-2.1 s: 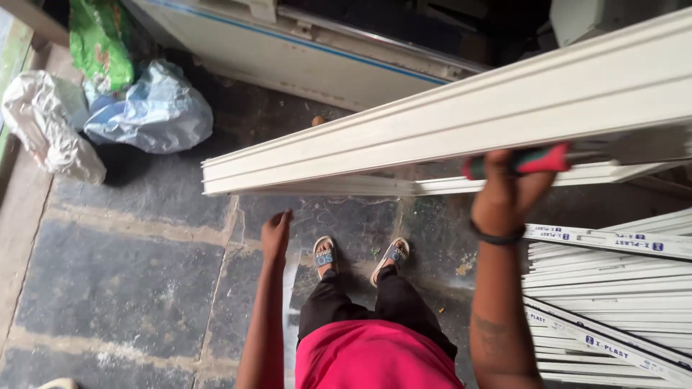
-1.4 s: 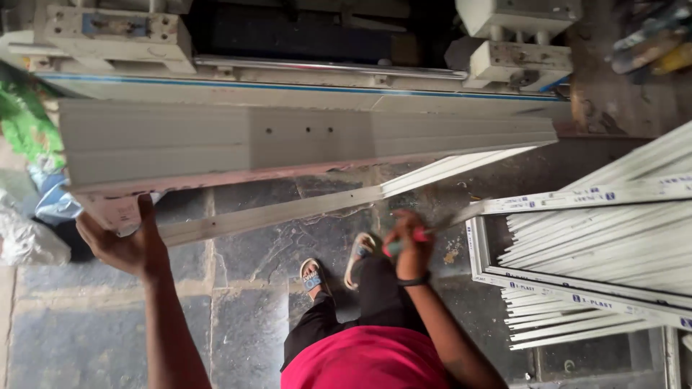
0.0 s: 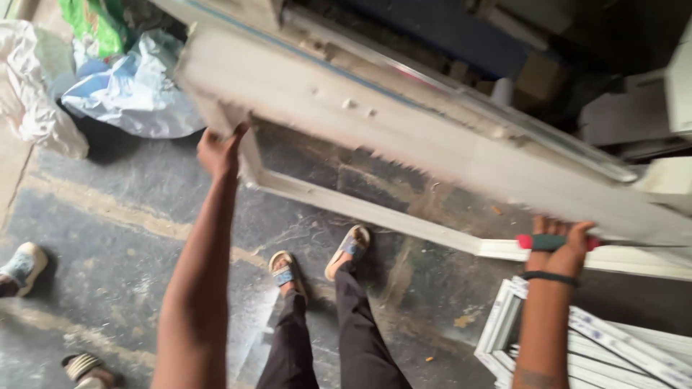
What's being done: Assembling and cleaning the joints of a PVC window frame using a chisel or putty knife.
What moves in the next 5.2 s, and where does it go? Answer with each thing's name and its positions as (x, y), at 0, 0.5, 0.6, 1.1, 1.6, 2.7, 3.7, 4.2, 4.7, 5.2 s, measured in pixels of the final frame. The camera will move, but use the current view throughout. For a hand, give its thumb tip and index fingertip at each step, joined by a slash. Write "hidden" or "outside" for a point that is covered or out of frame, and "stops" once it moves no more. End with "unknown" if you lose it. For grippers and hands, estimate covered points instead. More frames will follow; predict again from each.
large white PVC window frame: (422, 146) (408, 117) (399, 112) (368, 109) (336, 105) (282, 86) (320, 88) (419, 170) (528, 198) (670, 235)
wide chisel with red and teal handle: (600, 243) (513, 248) (432, 251) (300, 113) (284, 98) (284, 95) (293, 99) (395, 239) (485, 334) (559, 324)
left hand: (244, 126)/(225, 130) (262, 104)/(236, 89) (261, 102)/(230, 84) (257, 77)/(223, 55) (280, 102)/(218, 50) (265, 95)/(193, 48) (236, 69)/(224, 49) (234, 117)/(220, 101) unknown
right hand: (592, 222)/(579, 207) (507, 233)/(495, 239) (431, 245)/(427, 253) (305, 142)/(315, 120) (293, 123)/(295, 111) (291, 118)/(293, 108) (294, 124)/(305, 111) (394, 259)/(408, 252) (473, 349)/(486, 347) (547, 334)/(550, 331)

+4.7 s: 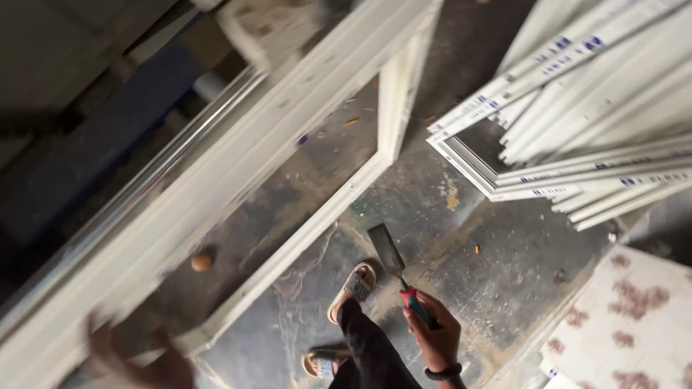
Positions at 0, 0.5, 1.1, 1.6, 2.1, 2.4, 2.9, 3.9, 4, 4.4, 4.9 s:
large white PVC window frame: (233, 210) (307, 91) (419, 31) (401, 41) (401, 30) (396, 30) (404, 25) (417, 17) (419, 13) (422, 13) (303, 86)
wide chisel with red and teal handle: (402, 281) (428, 193) (375, 110) (375, 109) (375, 102) (381, 100) (380, 94) (414, 20) (437, 51) (460, 165) (521, 241)
right hand: (408, 310)/(417, 288) (427, 219)/(434, 204) (380, 136)/(379, 123) (381, 142)/(389, 125) (381, 132)/(390, 117) (387, 125)/(395, 110) (387, 120)/(390, 106) (425, 72)/(432, 57) (441, 88)/(448, 74) (463, 191)/(466, 182) (529, 271)/(529, 254)

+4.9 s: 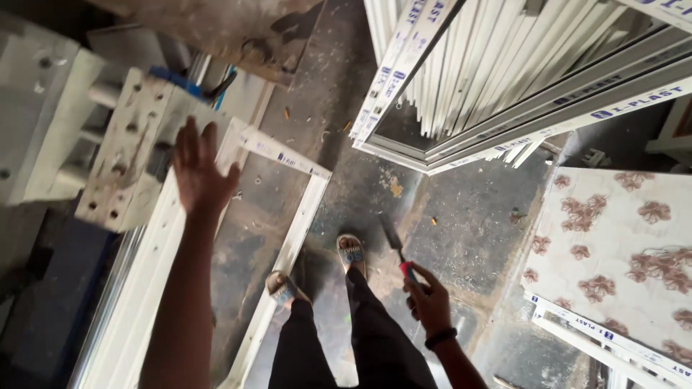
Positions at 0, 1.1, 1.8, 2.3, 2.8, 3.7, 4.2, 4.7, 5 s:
large white PVC window frame: (157, 243) (270, 332) (299, 311) outside outside outside outside outside outside
wide chisel with red and teal handle: (400, 257) (429, 255) (432, 251) (442, 292) (438, 342) (438, 338) (410, 305) (394, 293) (361, 185)
left hand: (233, 166)/(211, 126) (365, 203)/(318, 168) (259, 364)/(266, 353) outside outside outside unknown
right hand: (408, 282)/(411, 264) (437, 281)/(440, 264) (441, 274)/(438, 265) (442, 308)/(438, 308) (438, 357)/(438, 350) (457, 353)/(458, 350) (426, 319)/(428, 316) (392, 313)/(378, 303) (367, 207)/(352, 191)

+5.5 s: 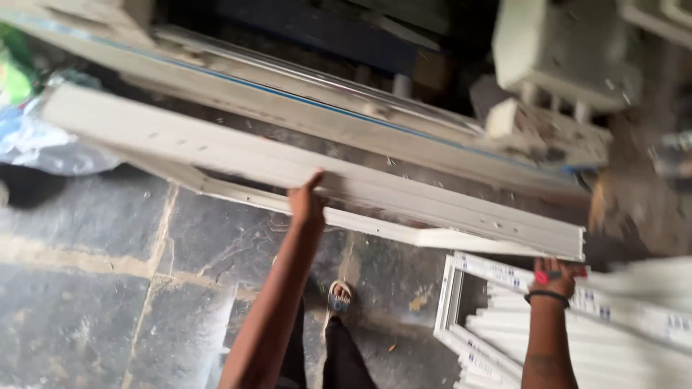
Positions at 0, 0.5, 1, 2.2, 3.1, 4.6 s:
large white PVC window frame: (324, 178) (351, 123) (351, 123) (312, 88) (315, 101) (374, 132)
wide chisel with red and teal handle: (573, 273) (437, 272) (225, 159) (171, 105) (130, 76) (462, 247)
left hand: (318, 168)/(313, 171) (273, 162)/(277, 167) (181, 258)/(189, 259) (145, 99)/(71, 57) (110, 72)/(79, 55) (478, 215)/(508, 203)
right hand: (578, 264)/(569, 258) (430, 278)/(426, 276) (244, 175)/(243, 160) (178, 124)/(181, 115) (141, 98)/(146, 89) (447, 254)/(453, 255)

